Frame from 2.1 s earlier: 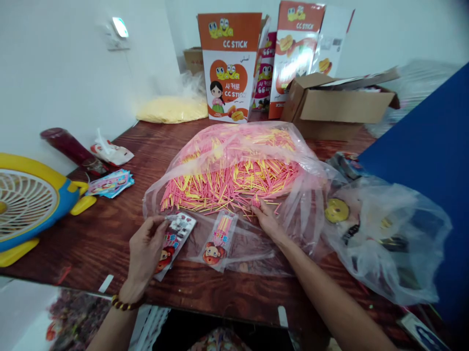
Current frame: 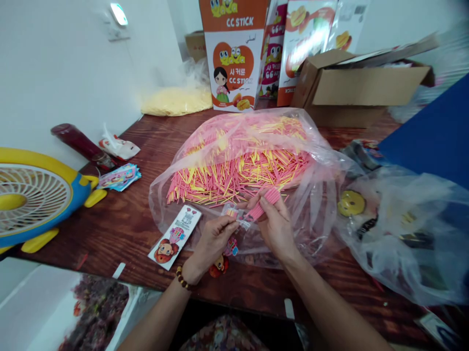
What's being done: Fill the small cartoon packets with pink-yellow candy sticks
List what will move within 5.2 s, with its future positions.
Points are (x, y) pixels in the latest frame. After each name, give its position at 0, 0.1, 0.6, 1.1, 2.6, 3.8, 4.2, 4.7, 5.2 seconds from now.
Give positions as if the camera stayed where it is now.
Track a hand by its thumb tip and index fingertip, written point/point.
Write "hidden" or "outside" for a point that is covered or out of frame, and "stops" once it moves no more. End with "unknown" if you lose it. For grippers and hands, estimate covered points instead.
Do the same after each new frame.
cartoon candy packet: (229, 244) (230, 244) (237, 232) (241, 212) (237, 222) (225, 233) stops
bunch of pink candy sticks: (263, 204) (259, 205) (244, 219) (243, 204) (239, 209) (228, 223) stops
left hand: (239, 223)/(238, 234) (240, 223)/(239, 233) (243, 209)/(245, 216) (236, 205)/(244, 202) (244, 218)/(244, 217) (189, 219)/(187, 214) (184, 222)/(179, 215) stops
right hand: (259, 199)/(258, 197) (257, 200)/(254, 198) (251, 198)/(241, 191) (256, 204)/(256, 208) (241, 208)/(246, 212) (265, 190)/(262, 190) (267, 182)/(266, 178) (266, 179)/(264, 179) (261, 168)/(262, 170)

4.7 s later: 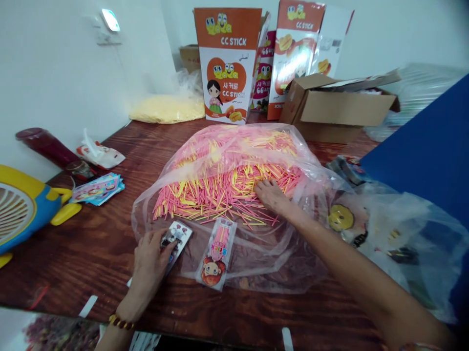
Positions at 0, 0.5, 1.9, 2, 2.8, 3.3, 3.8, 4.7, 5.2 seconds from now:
cartoon candy packet: (174, 244) (174, 244) (170, 254) (170, 253) (185, 274) (222, 274) (218, 275) (211, 279) (219, 275)
bunch of pink-yellow candy sticks: hidden (257, 181) (267, 201) (269, 200) (264, 204) (254, 217) (243, 220) (237, 222) (251, 222)
left hand: (172, 240)/(169, 230) (173, 239)/(169, 232) (164, 235)/(162, 232) (163, 235)/(161, 229) (194, 242)/(190, 243) (230, 242)/(228, 251) unknown
right hand: (259, 193)/(257, 193) (255, 182)/(256, 184) (263, 205)/(262, 206) (264, 202)/(265, 203) (258, 208)/(258, 208) (249, 227)/(249, 228) (240, 227)/(238, 229) (235, 230)/(233, 232) (250, 220)/(246, 222)

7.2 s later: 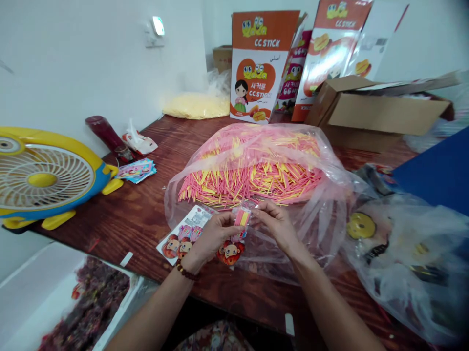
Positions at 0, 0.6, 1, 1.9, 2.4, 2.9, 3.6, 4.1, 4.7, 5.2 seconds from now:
cartoon candy packet: (236, 236) (229, 247) (235, 236) stops
cartoon candy packet: (193, 234) (193, 234) (193, 234) (193, 234) (194, 234) (194, 232) (196, 231) (196, 232) (200, 232) (206, 231)
cartoon candy packet: hidden hidden hidden hidden hidden hidden (200, 243) (199, 245) (199, 245) (203, 253)
bunch of pink-yellow candy sticks: (240, 222) (231, 239) (234, 228) stops
left hand: (247, 228)/(244, 227) (234, 247)/(234, 245) (221, 233)/(221, 217) (190, 222)/(187, 214) (190, 220)/(187, 217) (187, 217)/(186, 216) (194, 217)/(190, 215) (195, 221)/(190, 217) (200, 218)/(195, 216) (205, 218)/(200, 216)
right hand: (252, 211)/(255, 214) (238, 236)/(237, 238) (255, 215)/(256, 218) (261, 196)/(261, 190) (265, 194)/(261, 194) (263, 192)/(262, 192) (280, 211)/(279, 213) (276, 215)/(274, 213) (267, 218)/(261, 214) unknown

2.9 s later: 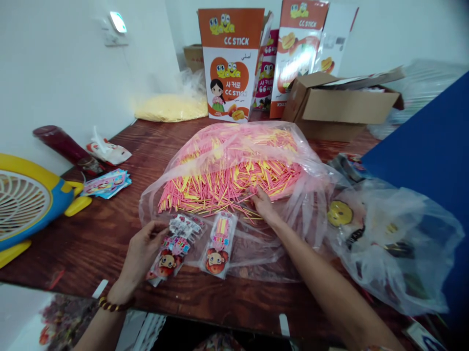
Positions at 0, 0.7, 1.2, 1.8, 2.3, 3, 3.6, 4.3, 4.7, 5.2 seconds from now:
cartoon candy packet: (174, 248) (173, 248) (174, 249) (176, 249) (181, 248) (186, 248) (227, 254) (228, 254) (228, 249) (230, 233)
cartoon candy packet: hidden (185, 256) (185, 258) (184, 260) (189, 268) (220, 322) stops
bunch of pink-yellow candy sticks: hidden hidden hidden hidden hidden (264, 201) (249, 212) (265, 203) (248, 214) (235, 223)
left hand: (169, 229)/(168, 229) (174, 230)/(171, 227) (176, 234)/(172, 229) (180, 230)/(177, 227) (185, 230)/(181, 228) (190, 227)/(185, 225) (238, 231)/(231, 239) (235, 233)/(234, 242) (235, 229)/(236, 234) (230, 220)/(234, 221)
right hand: (247, 192)/(247, 193) (266, 209)/(266, 211) (262, 213)/(260, 212) (254, 218)/(248, 214) unknown

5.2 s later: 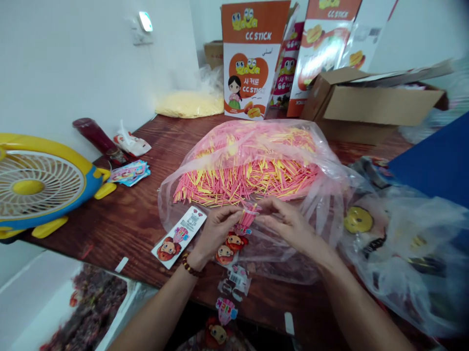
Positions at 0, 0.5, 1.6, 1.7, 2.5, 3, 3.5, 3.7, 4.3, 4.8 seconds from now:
cartoon candy packet: (242, 226) (235, 224) (212, 233) (211, 235) (234, 227) stops
cartoon candy packet: (226, 309) (226, 309) (226, 309) (227, 307) (234, 254) (232, 262) (229, 262) stops
bunch of pink-yellow candy sticks: (247, 217) (237, 218) (216, 220) (215, 221) (233, 224) stops
left hand: (242, 215)/(246, 216) (238, 209)/(243, 207) (224, 226)/(221, 221) (221, 227)/(218, 221) (234, 233)/(235, 227) (241, 241)/(238, 246) (239, 240)/(235, 250) (238, 238)/(234, 250) (234, 242)/(233, 255) (232, 243)/(231, 256)
right hand: (257, 217)/(252, 207) (252, 208)/(251, 212) (242, 244)/(245, 243) (242, 267)/(246, 262) (255, 235)/(257, 235) (251, 233)/(251, 239) (246, 234)/(248, 238) (247, 231)/(253, 240) (293, 167)/(292, 167) (292, 167)/(290, 166)

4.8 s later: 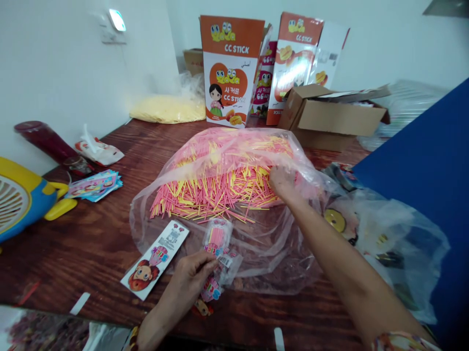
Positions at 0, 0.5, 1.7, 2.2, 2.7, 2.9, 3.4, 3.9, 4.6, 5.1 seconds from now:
cartoon candy packet: (214, 286) (223, 292) (234, 278) (239, 264) (236, 262) (238, 257) (239, 247) (223, 246) (222, 245) (220, 241)
bunch of pink-yellow candy sticks: hidden (267, 198) (261, 210) (274, 211) (265, 221) (258, 218) (244, 232) (234, 230) (228, 228) (226, 224)
left hand: (217, 261)/(216, 275) (225, 268)/(222, 283) (232, 260)/(228, 271) (237, 243)/(233, 255) (237, 239)/(238, 246) (240, 234)/(241, 240) (239, 228)/(241, 229) (228, 224)/(235, 222) (225, 215)/(230, 210) (229, 230)/(225, 235)
right hand: (274, 174)/(272, 172) (262, 198)/(263, 204) (258, 212)/(258, 212) (275, 205)/(271, 202) (262, 217)/(255, 214) (257, 217)/(244, 213) (249, 208)/(238, 209) (254, 194)/(238, 199) (237, 220)/(243, 229) (233, 229)/(232, 224)

